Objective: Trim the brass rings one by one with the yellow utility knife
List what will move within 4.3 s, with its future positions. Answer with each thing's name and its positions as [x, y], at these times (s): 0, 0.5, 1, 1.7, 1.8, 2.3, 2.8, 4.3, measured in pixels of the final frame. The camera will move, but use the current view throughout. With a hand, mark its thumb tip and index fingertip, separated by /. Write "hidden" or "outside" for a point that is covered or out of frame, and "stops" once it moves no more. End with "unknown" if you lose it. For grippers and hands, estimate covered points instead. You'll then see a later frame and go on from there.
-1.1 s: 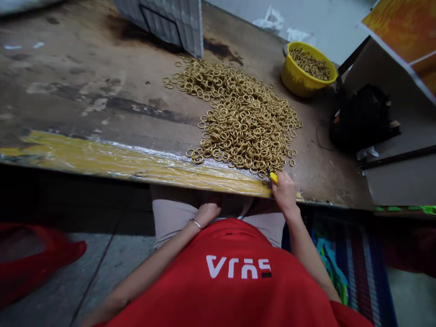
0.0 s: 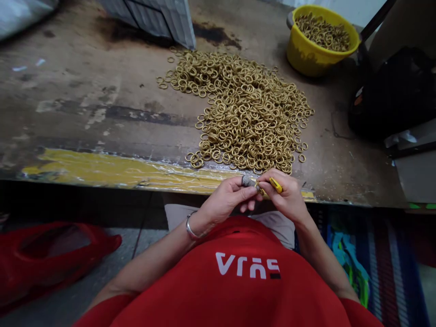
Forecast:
yellow utility knife: [275, 185] [274, 199] [259, 199] [268, 192] [268, 192] [264, 196] [255, 199] [267, 179]
small brass ring: [258, 186] [256, 194] [252, 191] [246, 197] [244, 194] [248, 196] [251, 190] [236, 197]
left hand: [259, 188]/[258, 195] [255, 197]/[254, 200] [250, 198]/[250, 196] [245, 204]/[243, 205] [245, 203]/[243, 198] [246, 198]/[245, 202] [247, 197]/[247, 199] [233, 195]/[233, 196]
right hand: [261, 183]/[258, 187] [262, 193]/[254, 191] [262, 196]/[255, 194] [248, 192]/[248, 193] [248, 192]/[249, 190] [251, 195]/[249, 197] [264, 199]/[253, 194] [270, 180]/[268, 180]

